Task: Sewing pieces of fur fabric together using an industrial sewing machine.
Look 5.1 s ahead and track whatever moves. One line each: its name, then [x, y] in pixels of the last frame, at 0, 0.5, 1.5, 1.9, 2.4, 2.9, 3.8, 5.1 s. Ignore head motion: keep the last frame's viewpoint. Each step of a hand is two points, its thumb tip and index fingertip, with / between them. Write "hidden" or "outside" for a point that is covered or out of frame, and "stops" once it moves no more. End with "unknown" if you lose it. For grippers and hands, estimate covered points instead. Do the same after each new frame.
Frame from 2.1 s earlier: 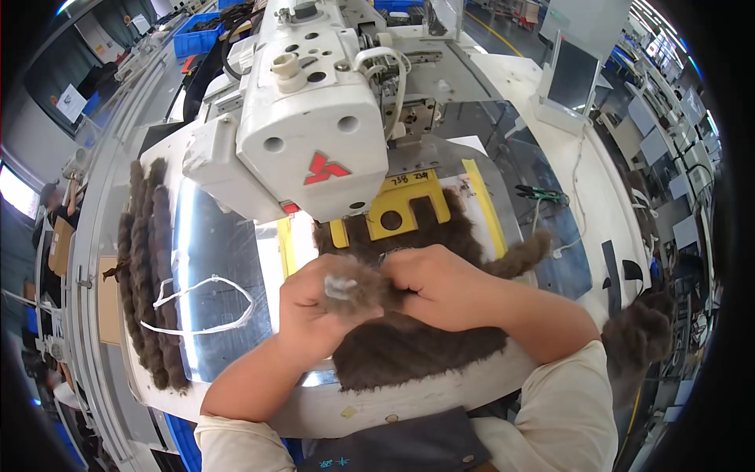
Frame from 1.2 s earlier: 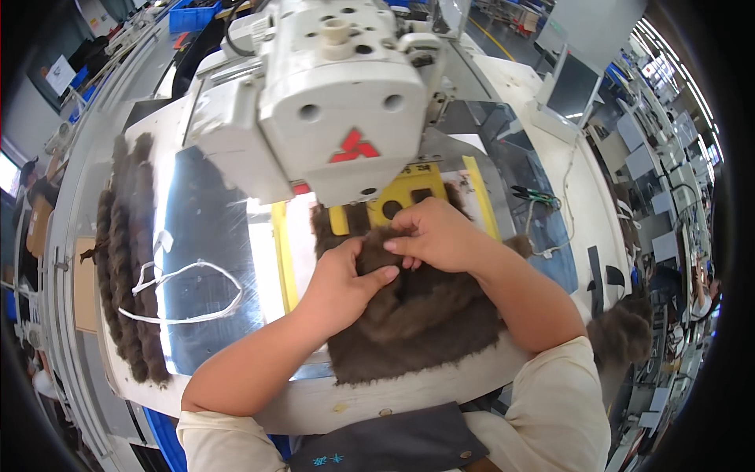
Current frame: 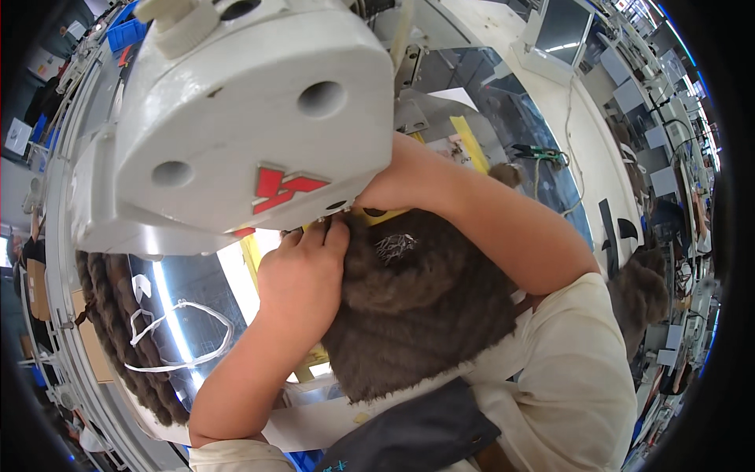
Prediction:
brown fur strip: [413, 287] [409, 290] [406, 296] [399, 298] [421, 290] [424, 280] [419, 253] [357, 282]
left hand: [326, 254]/[333, 223] [325, 257]/[332, 231] [320, 264]/[326, 238] [321, 261]/[325, 244] [340, 300]/[354, 244] [350, 307]/[349, 243] [355, 279]/[335, 225] [277, 275]/[269, 218]
right hand: [342, 191]/[351, 176] [350, 192]/[352, 177] [370, 234]/[368, 231] [368, 235]/[366, 227] [372, 232]/[359, 221] [374, 210]/[353, 209] [361, 176]/[345, 166] [355, 238]/[329, 230]

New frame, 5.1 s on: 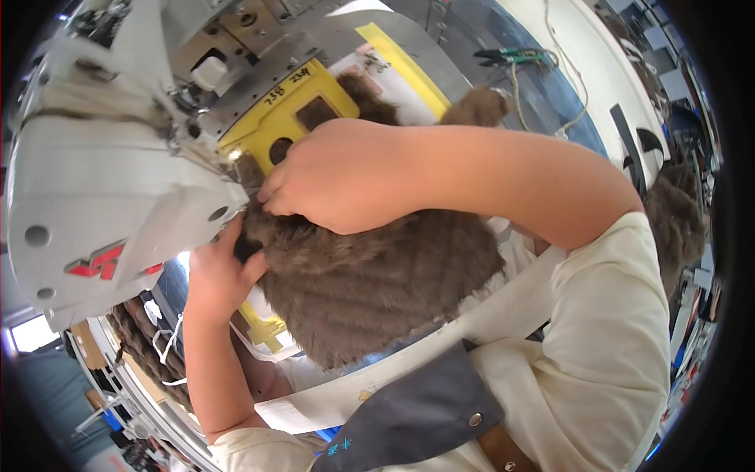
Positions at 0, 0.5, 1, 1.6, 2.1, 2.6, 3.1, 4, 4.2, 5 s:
brown fur strip: [342, 248] [335, 257] [345, 276] [357, 270] [373, 236] [356, 372] [247, 386] [324, 365] [325, 363] [293, 366]
left hand: [264, 259]/[239, 207] [268, 262]/[242, 200] [279, 279]/[260, 209] [281, 274]/[262, 206] [314, 258]/[283, 191] [363, 353]/[351, 339] [284, 441]/[256, 445] [327, 357]/[312, 333] [335, 369]/[313, 344] [350, 380]/[306, 365]
right hand: [318, 205]/[293, 203] [319, 211]/[321, 208] [353, 237]/[346, 227] [324, 261]/[327, 218] [420, 261]/[403, 220] [468, 447]/[428, 410] [373, 408]/[371, 363] [350, 405]/[379, 390] [363, 419]/[391, 392] [399, 355]/[422, 325]

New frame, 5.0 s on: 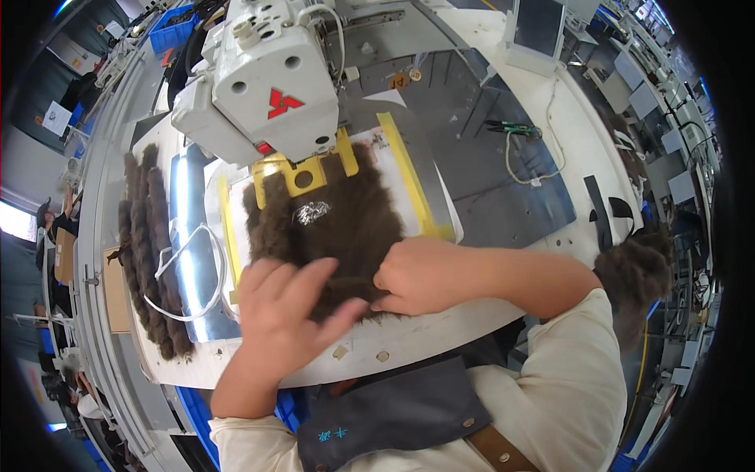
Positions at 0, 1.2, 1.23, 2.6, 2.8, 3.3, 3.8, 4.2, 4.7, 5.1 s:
brown fur strip: [301, 281] [284, 240] [285, 240] [285, 261] [291, 235] [350, 270] [334, 262] [328, 268] [325, 271] [331, 266]
left hand: [342, 305]/[323, 262] [366, 276]/[364, 256] [367, 279]/[365, 258] [369, 228]/[364, 209] [349, 247]/[357, 211] [333, 218]/[339, 186] [325, 206]/[335, 184] [324, 199]/[331, 182] stops
right hand: [383, 307]/[405, 292] [404, 254]/[405, 243] [404, 255]/[407, 244] [375, 212]/[378, 211] [372, 190]/[377, 187] [345, 169]/[343, 145] [347, 164]/[355, 154] [345, 160]/[356, 151] [345, 164]/[361, 157] [344, 168]/[358, 155]

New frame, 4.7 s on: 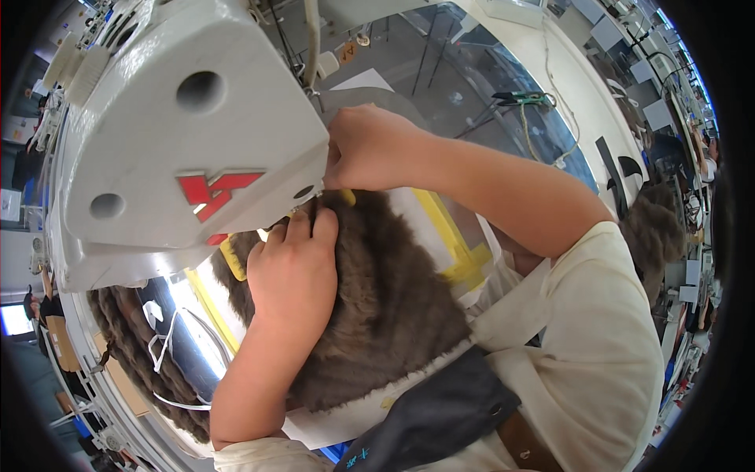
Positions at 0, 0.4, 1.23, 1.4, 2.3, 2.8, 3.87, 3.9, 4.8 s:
brown fur strip: [348, 330] [352, 323] [359, 326] [361, 325] [368, 321] [371, 307] [391, 313] [391, 313] [362, 293]
left hand: [312, 238]/[316, 223] [314, 235]/[319, 218] [323, 241]/[323, 224] [325, 239]/[325, 224] [333, 241]/[329, 231] [338, 240]/[332, 229] [349, 265]/[346, 221] [348, 263]/[345, 219] [315, 255]/[316, 220]
right hand: [332, 186]/[347, 168] [330, 190]/[342, 165] [373, 204]/[360, 206] [377, 210]/[372, 209] [373, 202]/[366, 200] [376, 185]/[350, 190] [376, 165]/[361, 164] [379, 162]/[366, 160] [360, 164]/[346, 160]

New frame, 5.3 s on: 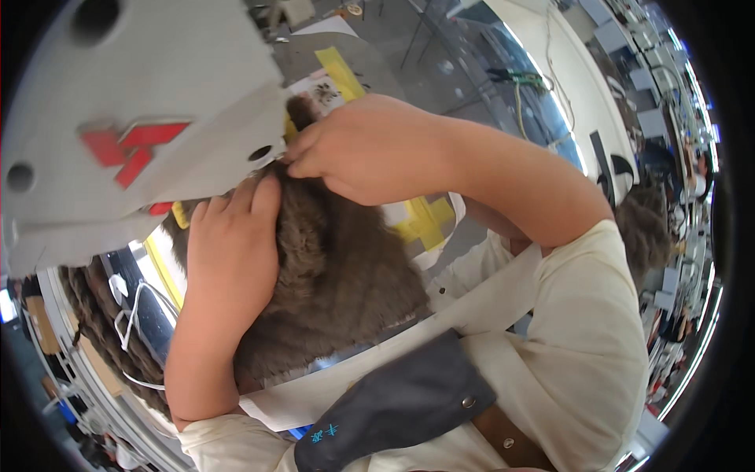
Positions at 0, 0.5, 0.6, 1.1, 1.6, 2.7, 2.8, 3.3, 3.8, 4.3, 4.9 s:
brown fur strip: [291, 283] [290, 282] [294, 285] [310, 307] [312, 297] [391, 259] [402, 273] [418, 345] [428, 356] [394, 326] hidden
brown fur panel with silver emblem: [319, 265] [319, 265] [319, 265] [319, 265] [319, 265] [386, 236] [386, 245] [419, 305] [426, 312] [440, 276] [638, 242]
left hand: [258, 219]/[266, 185] [255, 221]/[267, 185] [256, 224]/[269, 189] [272, 245]/[290, 200] [276, 259]/[286, 213] [378, 284]/[375, 264] [377, 303]/[387, 286] [364, 285]/[334, 239] [343, 277]/[320, 266] [312, 240]/[301, 221] [326, 230]/[326, 217]
right hand: [336, 171]/[307, 172] [331, 173]/[326, 175] [335, 175]/[334, 179] [348, 192]/[349, 189] [349, 190]/[351, 189] [430, 157]/[419, 120] [430, 152]/[424, 120] [454, 227]/[433, 198] [474, 251]/[466, 173] [487, 224]/[478, 191] [670, 217]/[668, 206]

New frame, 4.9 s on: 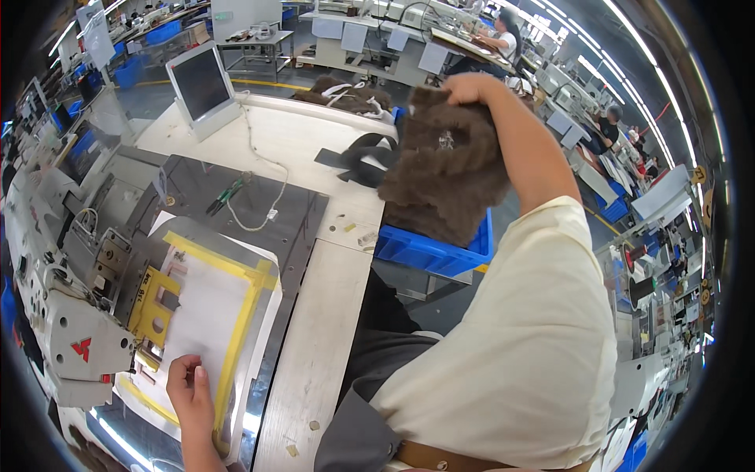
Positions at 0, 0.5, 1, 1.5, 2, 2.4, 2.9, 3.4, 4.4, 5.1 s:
brown fur panel with silver emblem: [446, 159] [430, 161] [405, 200] [407, 179] stops
brown fur panel with black backing strip: hidden hidden hidden outside outside outside outside outside outside [146, 450]
left hand: [198, 368]/[197, 362] [200, 367]/[198, 363] [214, 370]/[205, 363] [221, 369]/[206, 362] outside outside outside outside outside outside
right hand: [446, 111]/[439, 107] [423, 94]/[431, 94] [422, 144]/[433, 152] [416, 150]/[412, 129] [271, 241]/[240, 235] [242, 290]/[227, 283] [243, 291]/[229, 283] [242, 294]/[229, 286] [240, 299]/[226, 295] [202, 360]/[153, 313]

